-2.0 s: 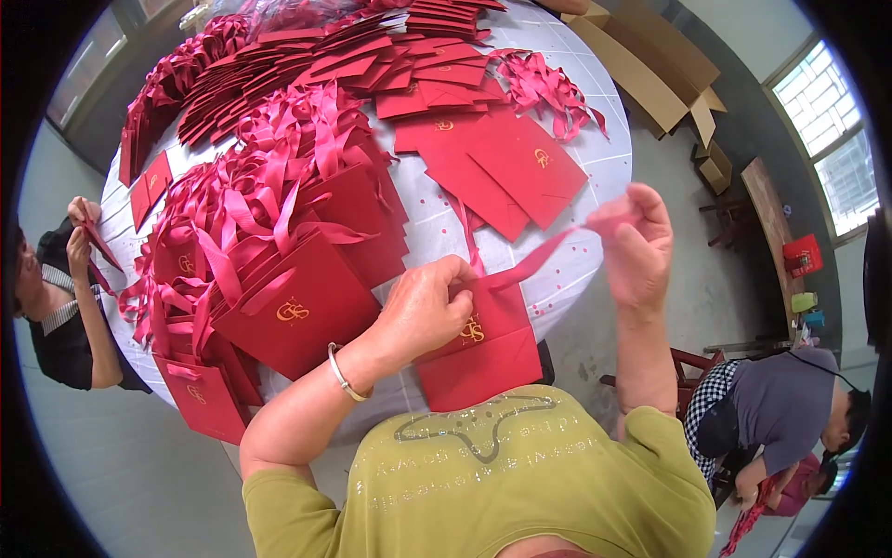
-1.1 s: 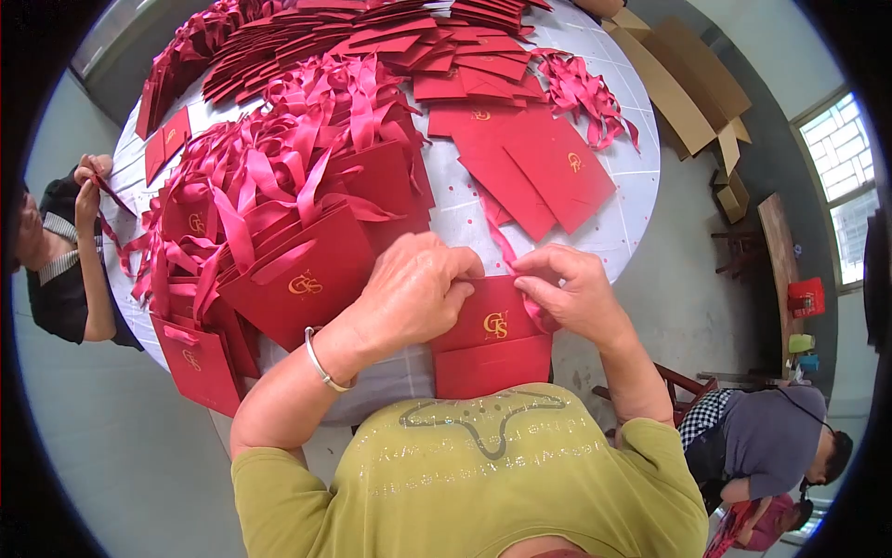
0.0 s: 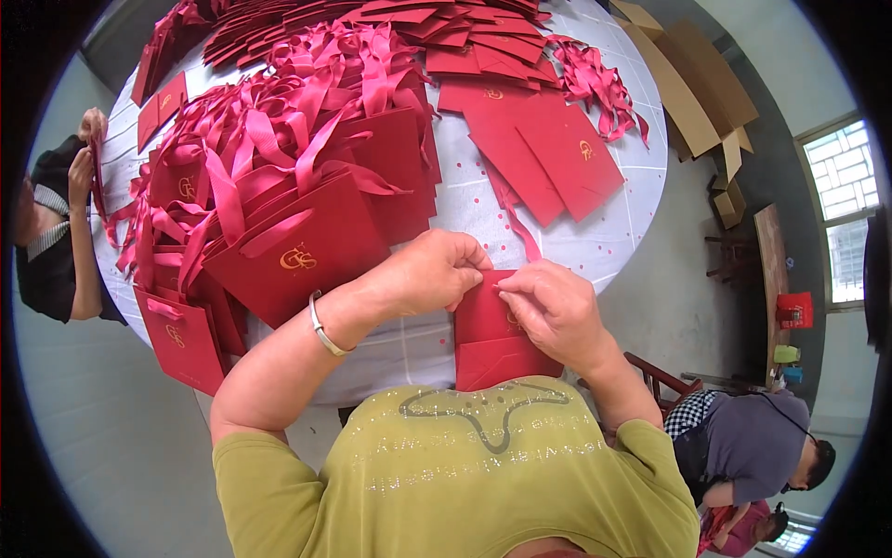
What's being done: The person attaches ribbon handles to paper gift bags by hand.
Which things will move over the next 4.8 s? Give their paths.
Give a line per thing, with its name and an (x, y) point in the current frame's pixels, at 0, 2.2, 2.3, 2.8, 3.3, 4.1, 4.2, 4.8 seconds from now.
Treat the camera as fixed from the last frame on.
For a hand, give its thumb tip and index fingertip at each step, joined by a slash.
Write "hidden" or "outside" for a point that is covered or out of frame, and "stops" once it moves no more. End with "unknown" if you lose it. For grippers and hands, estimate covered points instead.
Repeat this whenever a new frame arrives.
red paper gift bag with gold logo: (505, 331) (519, 340) (517, 339) (515, 339) (516, 333) (522, 246) (509, 257) (508, 292)
pink satin ribbon: (531, 255) (520, 297) (519, 297) (518, 295) (516, 290) (537, 168) (527, 171) (531, 184)
left hand: (479, 276)/(488, 277) (485, 315)/(498, 299) (488, 309)/(496, 290) (488, 304)/(478, 279) (495, 295)/(480, 277) (471, 202)/(489, 215) (483, 227)/(478, 220) (477, 254)/(468, 236)
right hand: (506, 296)/(510, 288) (515, 182)/(520, 173) (541, 187)/(546, 180) (532, 267)/(549, 271) (562, 253)/(567, 256) (500, 303)/(516, 260) (491, 303)/(504, 271) (527, 221)/(527, 215)

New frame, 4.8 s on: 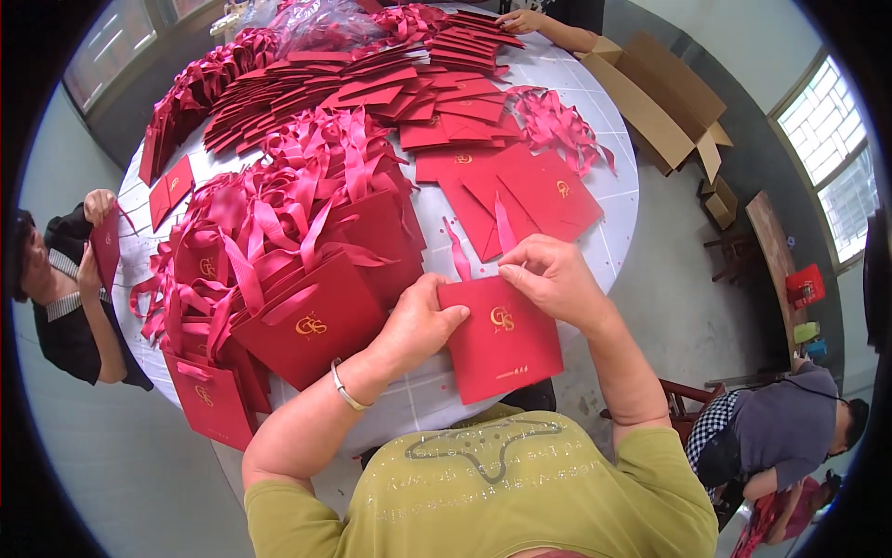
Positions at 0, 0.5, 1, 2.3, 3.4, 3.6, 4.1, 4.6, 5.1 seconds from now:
red paper gift bag with gold logo: (500, 336) (501, 347) (502, 348) (498, 357) (497, 353) (496, 356) (509, 360) (506, 361) (499, 361)
pink satin ribbon: (506, 236) (515, 252) (516, 259) (506, 264) (501, 256) (500, 258) (505, 252) (462, 266) (504, 264)
pink satin ribbon: hidden hidden (576, 159) (570, 231) (580, 252) (579, 254) (551, 323) (534, 303) (536, 314)
left hand: (467, 306)/(458, 291) (466, 323)/(438, 295) (471, 324)/(489, 294) (494, 309)/(488, 303) (498, 306)/(502, 304) (500, 306)/(504, 305) (514, 316)/(511, 301) (512, 317)/(504, 304) (507, 316)/(499, 305)
right hand: (506, 270)/(506, 265) (520, 260)/(526, 253) (583, 181)/(583, 170) (538, 306)/(542, 299) (525, 315)/(531, 312) (519, 314)/(527, 310) (522, 300)/(514, 293) (503, 267)/(504, 254) (537, 250)/(540, 244)

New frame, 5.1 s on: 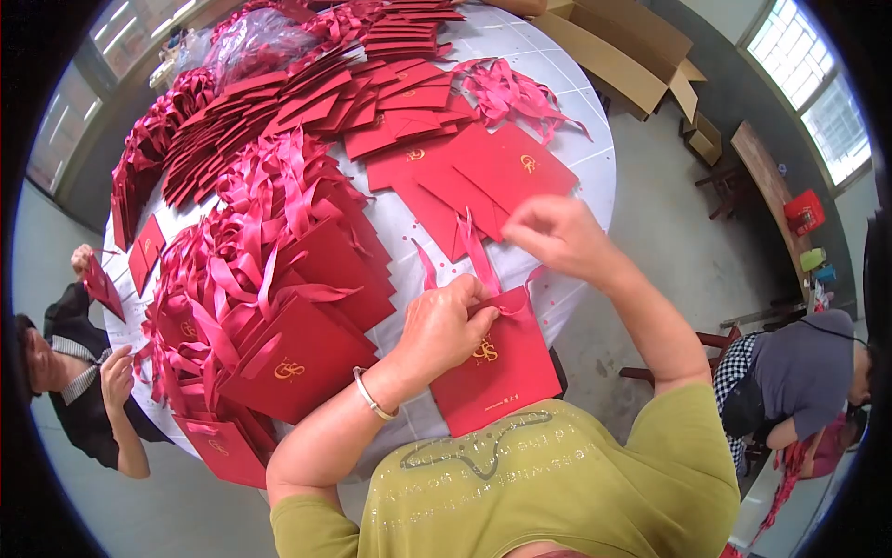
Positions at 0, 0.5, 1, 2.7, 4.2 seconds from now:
red paper gift bag with gold logo: (491, 360) (496, 363) (497, 363) (498, 364) (516, 356)
pink satin ribbon: (478, 258) (482, 263) (483, 261) (430, 270) (497, 262)
pink satin ribbon: (521, 304) (531, 297) (527, 297) (500, 287) (514, 278)
right hand: (510, 237)/(512, 230) (581, 301)/(585, 293) (550, 264)/(534, 294) (525, 284)/(507, 267) (508, 317)/(510, 309)

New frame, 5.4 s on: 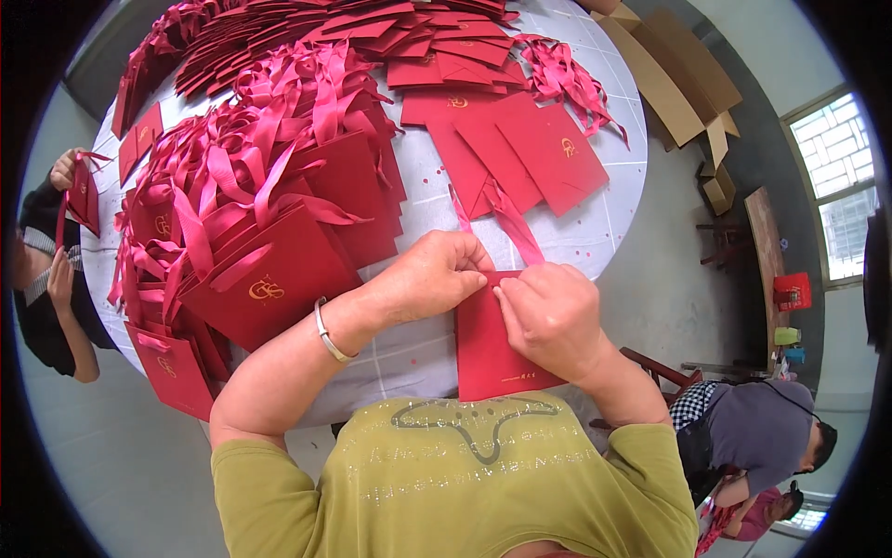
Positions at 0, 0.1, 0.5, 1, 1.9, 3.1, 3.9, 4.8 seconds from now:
red paper gift bag with gold logo: (507, 336) (507, 336) (516, 333) (515, 335) (507, 333) (511, 333) (514, 330) (494, 316)
pink satin ribbon: (513, 232) (513, 231) (503, 204) (469, 226) (462, 221) (502, 229) (459, 226) (497, 223)
pink satin ribbon: (530, 252) (530, 252) (547, 292) (555, 300) (512, 285) (518, 281) (509, 276) (497, 263)
left hand: (481, 280)/(485, 280) (482, 279)/(486, 279) (479, 283)/(481, 271) (490, 299)/(493, 291) (479, 285)/(478, 276) (490, 291)/(487, 278) (488, 294)/(484, 277) (465, 281)/(461, 255)
right hand: (504, 293)/(515, 295) (497, 297)/(510, 300) (512, 254)/(510, 252) (495, 280)/(478, 274) (481, 234)/(493, 220) (527, 286)/(537, 272) (492, 191)/(500, 191) (543, 205)/(554, 200)

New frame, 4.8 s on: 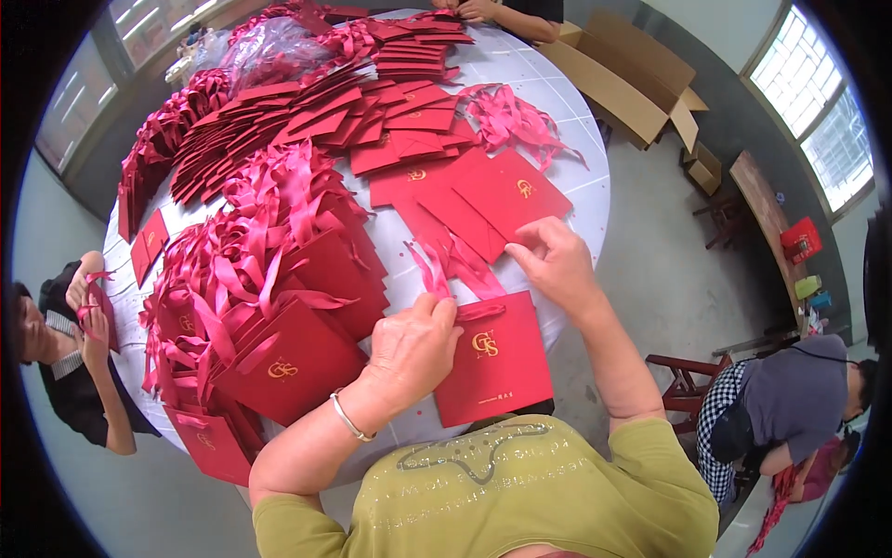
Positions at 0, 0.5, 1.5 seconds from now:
red paper gift bag with gold logo: (489, 359) (487, 360) (307, 375)
pink satin ribbon: (481, 311) (480, 311) (286, 359)
left hand: (455, 334)/(446, 312) (437, 321)/(430, 301) (493, 378)/(488, 377)
right hand: (510, 249)/(520, 242) (509, 313)/(520, 288) (435, 246)/(444, 219)

